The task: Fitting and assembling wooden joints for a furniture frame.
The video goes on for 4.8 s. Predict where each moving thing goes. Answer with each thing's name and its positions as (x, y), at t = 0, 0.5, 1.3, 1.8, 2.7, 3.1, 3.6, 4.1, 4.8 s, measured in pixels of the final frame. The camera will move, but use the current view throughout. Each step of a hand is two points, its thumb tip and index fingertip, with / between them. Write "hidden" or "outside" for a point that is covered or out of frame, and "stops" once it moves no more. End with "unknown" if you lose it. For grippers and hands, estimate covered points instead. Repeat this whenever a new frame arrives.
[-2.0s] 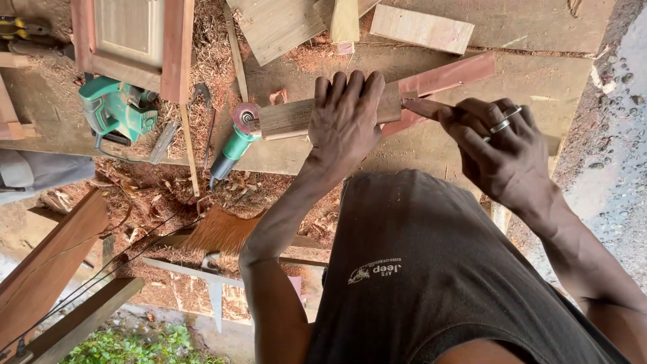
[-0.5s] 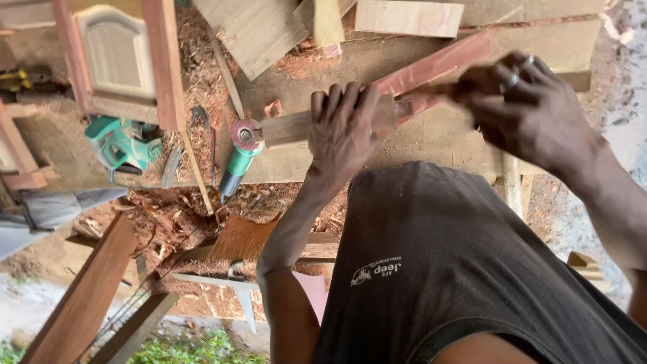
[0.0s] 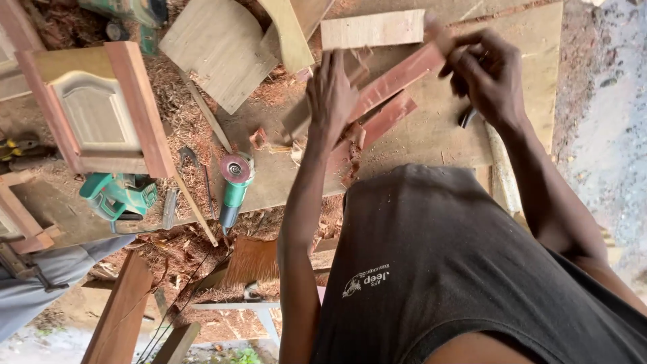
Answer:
brown wooden rail with tenons: (323, 99) (337, 88) (345, 128) (349, 127) (343, 132) (336, 142) (330, 150) (330, 151) (340, 132)
flat wooden glue stick: (443, 40) (472, 54) (433, 82) (421, 83) (411, 110) (440, 140) (430, 157) (458, 152) (454, 87)
pale rectangular wooden board: (372, 29) (408, 40) (394, 89) stops
left hand: (358, 81)/(338, 46) (364, 85)/(364, 50) (366, 124)/(362, 91) (368, 122)/(365, 96) (378, 117)/(362, 92) (376, 151)/(371, 116) (371, 160)/(372, 124) (370, 159)/(372, 127) (362, 141)/(347, 107)
right hand: (452, 52)/(449, 51) (481, 65)/(478, 58) (446, 95)/(424, 76) (430, 93)/(417, 79) (430, 115)/(423, 113) (440, 144)/(438, 135) (454, 179)/(437, 172) (493, 153)/(466, 160) (465, 98)/(462, 82)

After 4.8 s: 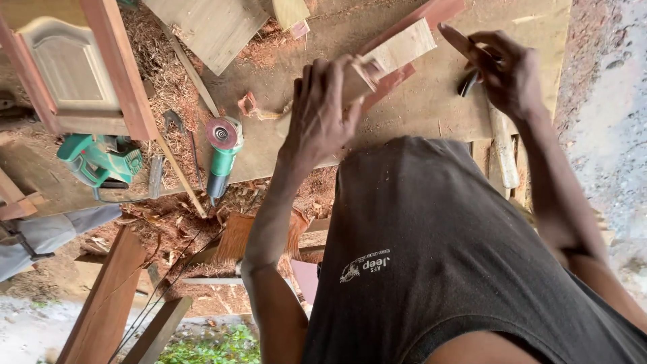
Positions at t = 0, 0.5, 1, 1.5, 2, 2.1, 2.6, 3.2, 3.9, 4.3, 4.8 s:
flat wooden glue stick: (461, 44) (427, 65) (415, 64) (427, 70) (419, 73) (419, 82) (407, 69) (422, 53) (440, 63) (429, 68) (477, 39)
left hand: (359, 102)/(343, 61) (365, 86)/(353, 53) (371, 91)/(354, 60) (371, 88)/(354, 57) (367, 89)/(354, 54) (367, 87)/(354, 50) (366, 90)/(351, 62) (371, 87)/(353, 62) (364, 92)/(355, 62) (368, 91)/(356, 59) (378, 82)/(328, 36)
right hand: (473, 58)/(471, 38) (431, 66)/(434, 60) (418, 80)/(420, 76) (428, 83)/(430, 82) (426, 83)/(423, 100) (429, 89)/(426, 105) (410, 80)/(413, 88) (427, 66)/(415, 74) (451, 72)/(448, 59) (438, 79)/(429, 69) (487, 51)/(482, 47)

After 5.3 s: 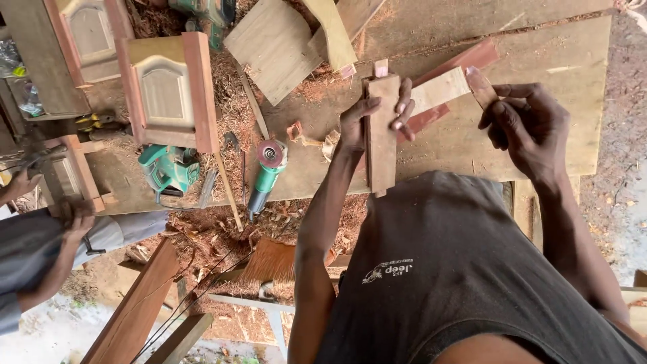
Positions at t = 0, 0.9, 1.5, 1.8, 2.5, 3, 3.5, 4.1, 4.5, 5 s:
brown wooden rail with tenons: (382, 131) (385, 160) (385, 162) (382, 162) (306, 101) (320, 150) (390, 107) (349, 106) (302, 113) (295, 127)
flat wooden glue stick: (484, 93) (489, 104) (495, 112) (481, 94) (454, 101) (463, 97) (471, 92) (431, 101) (413, 123) (404, 144)
left hand: (379, 104)/(405, 92) (416, 126)/(445, 137) (415, 137)/(445, 136) (412, 135)/(436, 128) (310, 108)/(324, 90) (326, 130)/(318, 125) (397, 118)/(377, 101) (359, 95)/(361, 100) (271, 110)/(308, 102) (262, 127)/(297, 115)
right hand: (498, 103)/(497, 94) (537, 103)/(512, 106) (525, 116)/(515, 116) (494, 87)/(502, 91) (459, 108)/(458, 105) (452, 72)/(455, 73) (479, 100)/(480, 99) (434, 110)/(438, 110) (433, 136)/(426, 123) (421, 158)/(412, 152)

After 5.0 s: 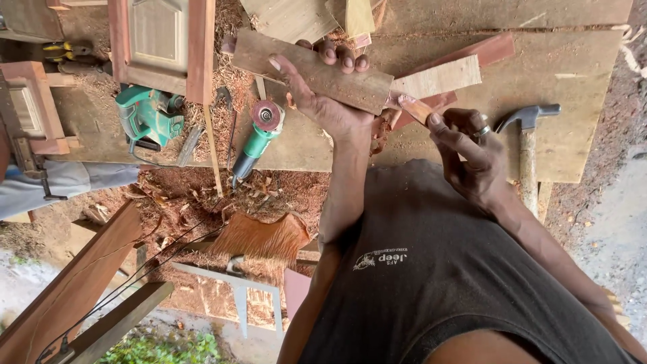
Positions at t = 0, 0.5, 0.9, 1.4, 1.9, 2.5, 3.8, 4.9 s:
brown wooden rail with tenons: (312, 71) (315, 65) (319, 68) (320, 74) (318, 72) (330, 53) (326, 75) (344, 70)
flat wooden glue stick: (422, 112) (459, 112) (424, 119) (443, 134) (441, 121) (496, 91) (434, 153) (465, 131)
left hand: (276, 64)/(317, 58) (279, 70)/(314, 41) (283, 64)/(328, 54) (282, 67)/(327, 51) (284, 65)/(316, 44) (298, 49)/(330, 31) (270, 81)/(315, 50) (293, 71)/(343, 54)
right hand: (435, 131)/(429, 121) (474, 135)/(470, 120) (438, 133)/(441, 132) (452, 150)/(457, 134) (463, 133)/(463, 112) (509, 100)/(478, 99) (464, 181)/(451, 149) (477, 141)/(471, 153)

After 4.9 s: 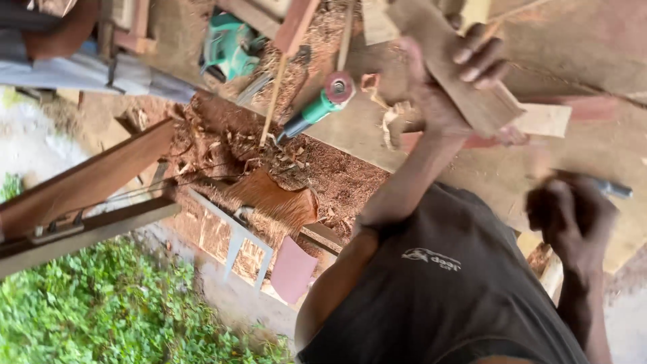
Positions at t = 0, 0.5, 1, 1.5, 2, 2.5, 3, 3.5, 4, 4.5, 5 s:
brown wooden rail with tenons: (455, 63) (489, 70) (463, 85) (422, 158) (370, 124) (297, 75) (253, 73) (279, 123) (278, 109) (238, 41) (229, 27)
flat wooden glue stick: (539, 167) (557, 164) (602, 179) (525, 128) (462, 86) (410, 52) (338, 45) (375, 55) (430, 35) (341, 4) outside
left hand: (404, 46)/(462, 46) (444, 42)/(493, 42) (422, 61)/(462, 58) (408, 135)/(426, 144) (371, 101)/(375, 108) (303, 58)/(308, 67) (253, 62)/(270, 68) (284, 107)/(290, 111) (277, 89)/(284, 97) (243, 24)/(248, 38) (234, 10)/(238, 30)
right hand: (549, 180)/(535, 191) (549, 186)/(553, 188) (596, 205)/(591, 195) outside (616, 144)/(576, 187) (409, 72)/(408, 73) (329, 35)/(355, 51) (372, 66)/(380, 59) (423, 32)/(434, 49) outside/(345, 13) outside

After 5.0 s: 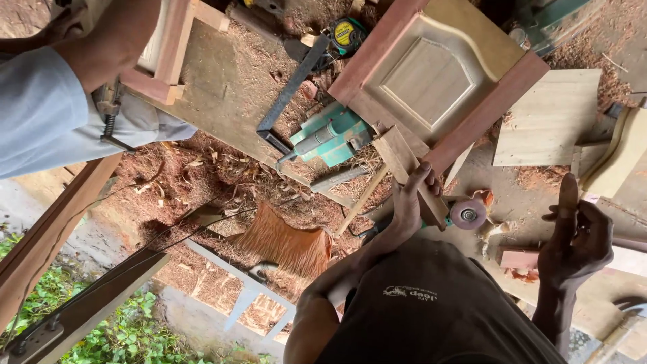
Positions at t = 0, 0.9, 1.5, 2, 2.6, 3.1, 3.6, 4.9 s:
brown wooden rail with tenons: (410, 176) (504, 228) outside outside outside outside outside outside
flat wooden glue stick: (568, 200) (633, 260) outside outside outside outside outside outside
left hand: (430, 165)/(424, 184) (483, 196)/(509, 202) outside outside outside outside outside outside
right hand: (565, 189)/(570, 203) (630, 283)/(640, 279) outside outside outside outside outside outside

